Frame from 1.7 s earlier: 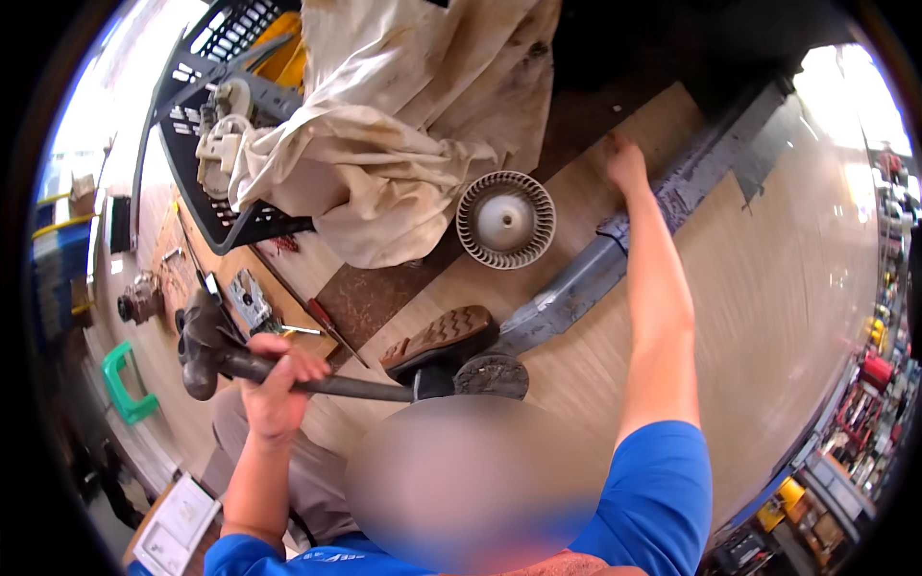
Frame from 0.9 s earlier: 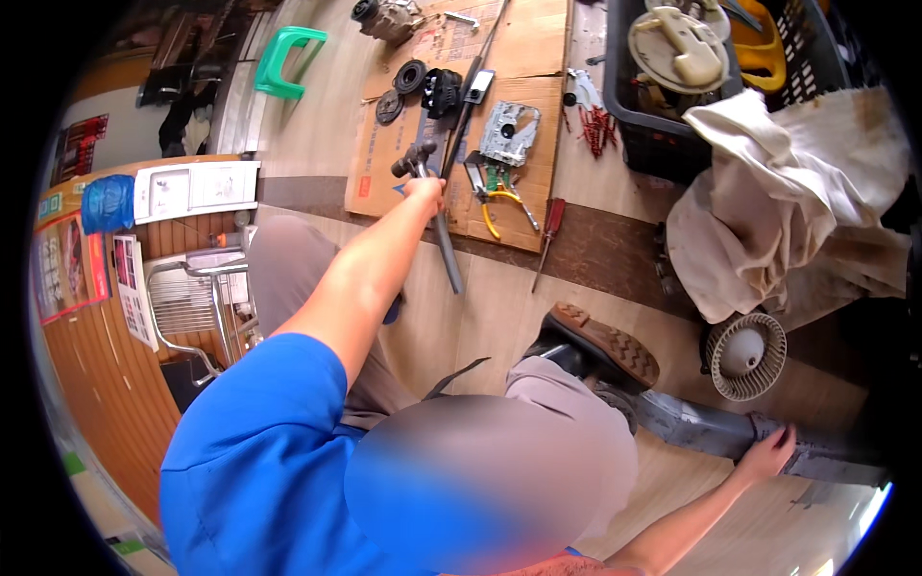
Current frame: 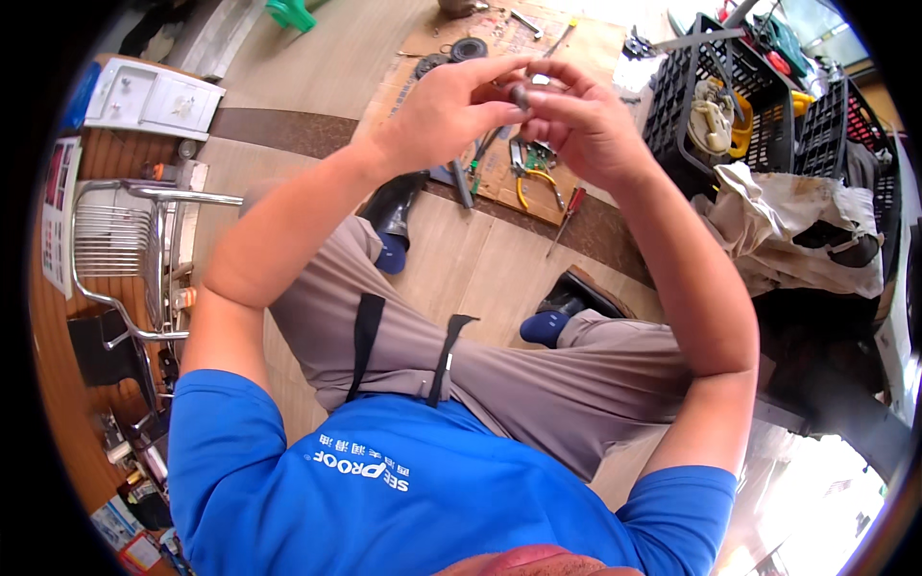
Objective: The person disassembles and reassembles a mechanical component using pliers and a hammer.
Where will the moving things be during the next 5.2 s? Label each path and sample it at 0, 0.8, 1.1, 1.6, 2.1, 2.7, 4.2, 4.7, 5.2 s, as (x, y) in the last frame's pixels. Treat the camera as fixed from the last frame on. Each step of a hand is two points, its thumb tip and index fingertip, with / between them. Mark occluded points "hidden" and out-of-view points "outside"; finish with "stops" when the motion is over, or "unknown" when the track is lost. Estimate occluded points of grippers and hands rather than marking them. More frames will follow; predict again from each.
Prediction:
small cylindrical metal part: (519, 96) (431, 101) (415, 102) (424, 92) (430, 85) (451, 108) (438, 101) (435, 117) (443, 125)
yellow-handled pliers: (530, 180) (533, 176) (536, 180) (545, 179) (537, 161) (507, 138) (517, 130) (492, 151) (483, 142)
left hand: (521, 119)/(548, 77) (434, 113)/(437, 105) (422, 108)/(422, 97) (424, 102)/(425, 87) (432, 98)/(431, 81) (459, 118)/(468, 117) (425, 108)/(441, 105) (423, 108)/(442, 121) (432, 115)/(448, 128)
right hand: (542, 93)/(529, 70) (529, 199)/(534, 190) (529, 192)/(531, 187) (539, 194)/(547, 186) (532, 166)/(543, 166) (492, 140)/(487, 136) (504, 165)/(491, 123) (505, 180)/(497, 114) (508, 181)/(493, 111)

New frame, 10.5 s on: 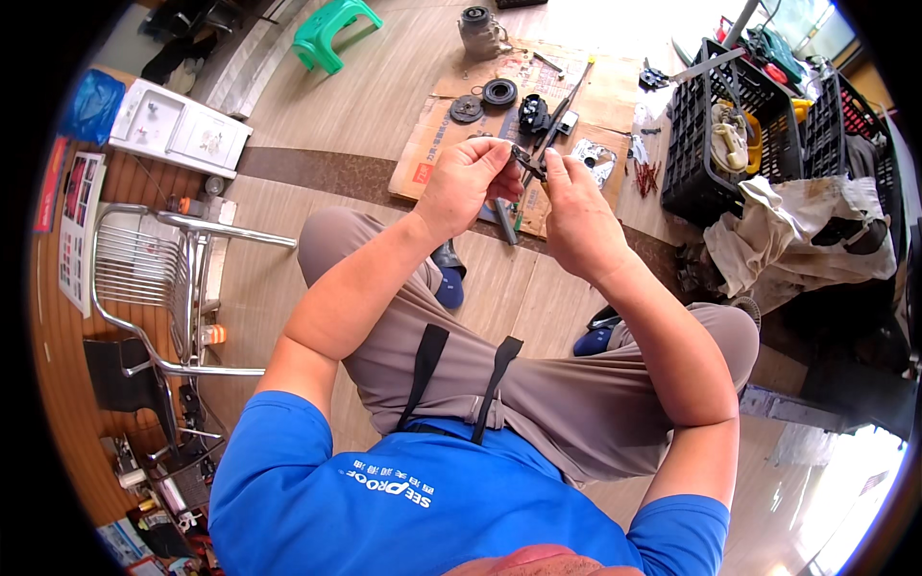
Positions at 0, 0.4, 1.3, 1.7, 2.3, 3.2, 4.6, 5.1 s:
small cylindrical metal part: (516, 151) (517, 155) (503, 146) (507, 154) (490, 151) (487, 146) (501, 146) (502, 149)
yellow-handled pliers: (540, 173) (537, 176) (526, 169) (524, 177) (510, 176) (523, 175) (527, 165) (527, 168)
left hand: (503, 145)/(515, 161) (509, 147)/(520, 164) (496, 141)/(502, 158) (504, 147)/(499, 157) (486, 146)/(487, 165) (477, 136)/(496, 161) (491, 146)/(507, 149) (495, 150)/(504, 153)
right hand: (558, 201)/(555, 153) (556, 208)/(554, 167) (546, 200)/(541, 163) (542, 206)/(539, 180) (531, 202)/(532, 192) (529, 196)/(534, 192) (530, 184)/(548, 139) (544, 190)/(548, 143)

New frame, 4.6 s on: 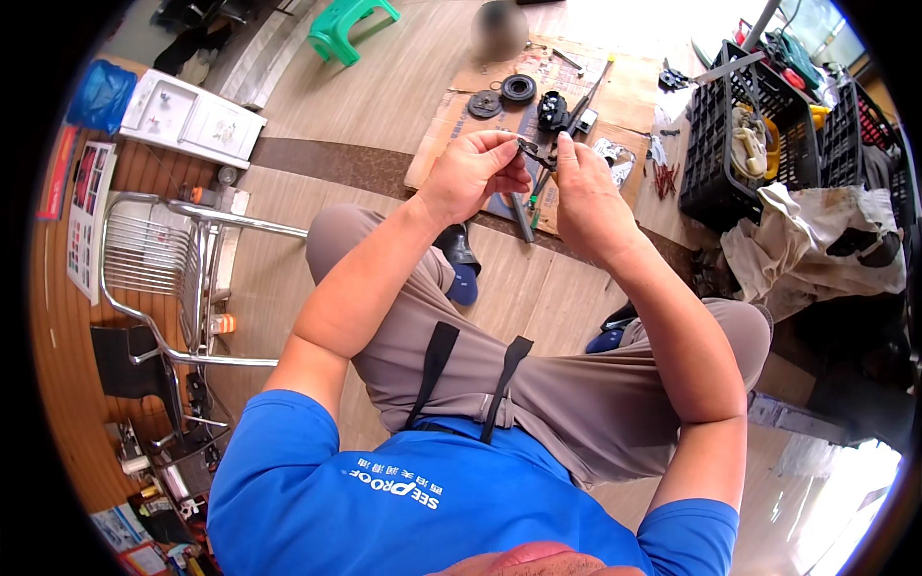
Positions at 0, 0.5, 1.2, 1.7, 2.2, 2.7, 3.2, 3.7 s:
small cylindrical metal part: (521, 143) (522, 145) (524, 145) (524, 149) (514, 151) (510, 154) (509, 165) (504, 172)
yellow-handled pliers: (547, 163) (548, 166) (548, 173) (544, 174) (546, 174) (546, 172) (547, 181) (537, 191)
left hand: (511, 143)/(528, 146) (515, 147)/(525, 149) (515, 148)/(528, 151) (518, 154)/(527, 152) (511, 155)/(525, 150) (515, 162)/(524, 153) (515, 172)/(523, 168) (506, 176)/(513, 175)
right hand: (550, 182)/(570, 137) (564, 189)/(570, 141) (565, 201)/(562, 153) (563, 204)/(561, 169) (566, 199)/(570, 170) (574, 195)/(573, 162) (572, 202)/(567, 161) (560, 209)/(557, 190)

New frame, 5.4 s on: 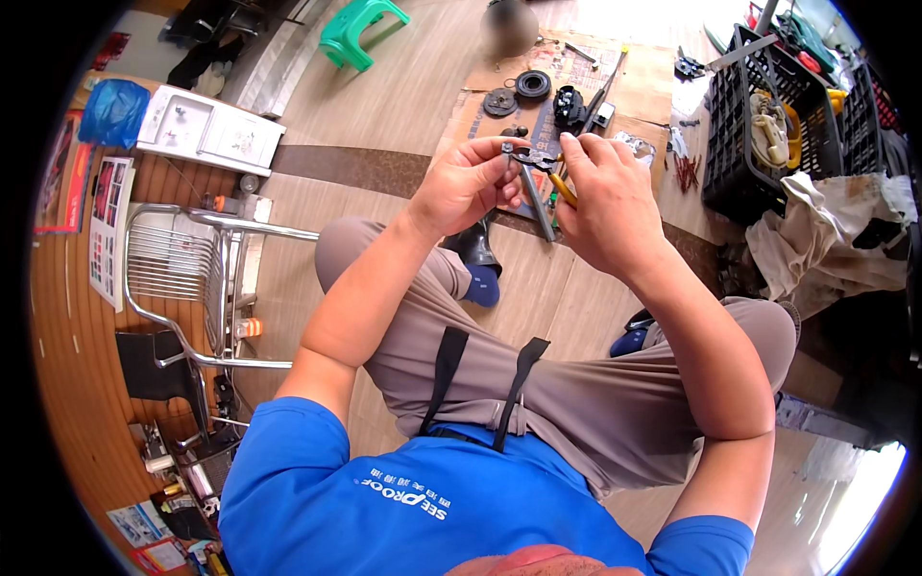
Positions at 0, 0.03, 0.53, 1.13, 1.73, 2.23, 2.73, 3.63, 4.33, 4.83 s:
small cylindrical metal part: (507, 148) (507, 149) hidden hidden (496, 101) (477, 103) (460, 108) (580, 207) (528, 169) (522, 171)
yellow-handled pliers: (553, 173) (553, 173) (561, 180) (554, 177) (531, 237) (542, 226) (542, 208) (352, 227) (593, 158) (564, 172)
left hand: (498, 151)/(525, 144) (499, 153)/(526, 144) (492, 150)/(518, 164) (505, 163)/(527, 174) (483, 116)/(509, 109) (466, 103)/(491, 93) (454, 109)/(483, 108) (578, 215)/(596, 210) (522, 172)/(546, 169) (524, 179)/(536, 171)
right hand: (572, 195)/(573, 138) (572, 194)/(572, 138) (573, 193)/(574, 136) (577, 200)/(566, 161) (619, 209)/(619, 205) (559, 261)/(584, 226) (565, 232)/(571, 221) (602, 153)/(547, 172) (571, 195)/(568, 189) (599, 224)/(585, 166)

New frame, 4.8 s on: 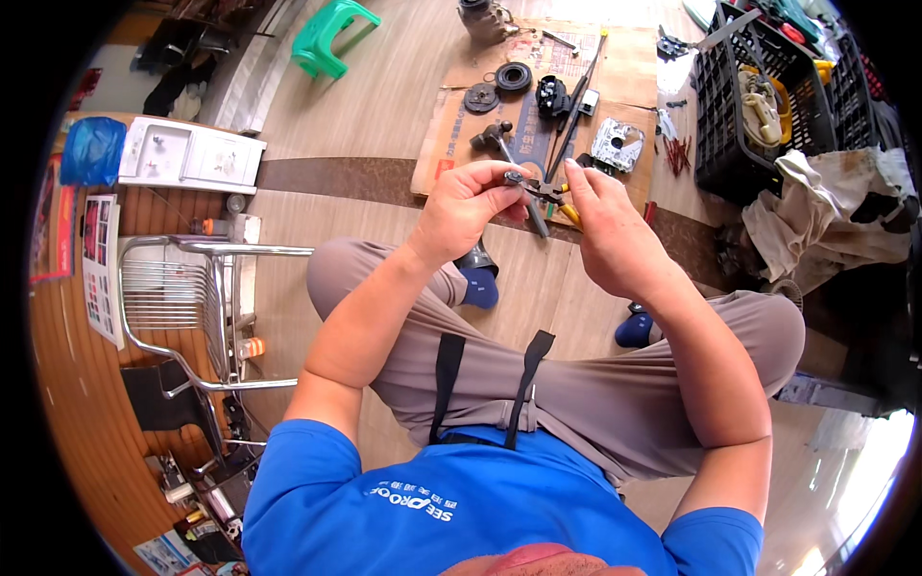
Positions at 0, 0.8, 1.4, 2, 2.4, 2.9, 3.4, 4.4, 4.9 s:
small cylindrical metal part: (511, 179) (522, 186) (522, 190) (525, 194) (520, 194) (516, 190) (512, 186) (514, 183) (507, 176)
yellow-handled pliers: (560, 203) (567, 209) (563, 214) (553, 220) (548, 221) (539, 220) (576, 187) (540, 223) (532, 223)
left hand: (514, 187)/(526, 177) (522, 198)/(536, 181) (521, 199)/(535, 191) (522, 204)/(533, 198) (517, 203)/(530, 199) (540, 229)/(551, 230) (514, 193)/(528, 181) (508, 190)/(524, 168) (505, 178)/(526, 161)
right hand: (595, 225)/(576, 166) (599, 220)/(581, 160) (596, 227)/(568, 169) (587, 235)/(563, 177) (580, 236)/(558, 189) (558, 226)/(552, 205) (588, 202)/(588, 166) (578, 221)/(564, 178) (570, 219)/(564, 189)

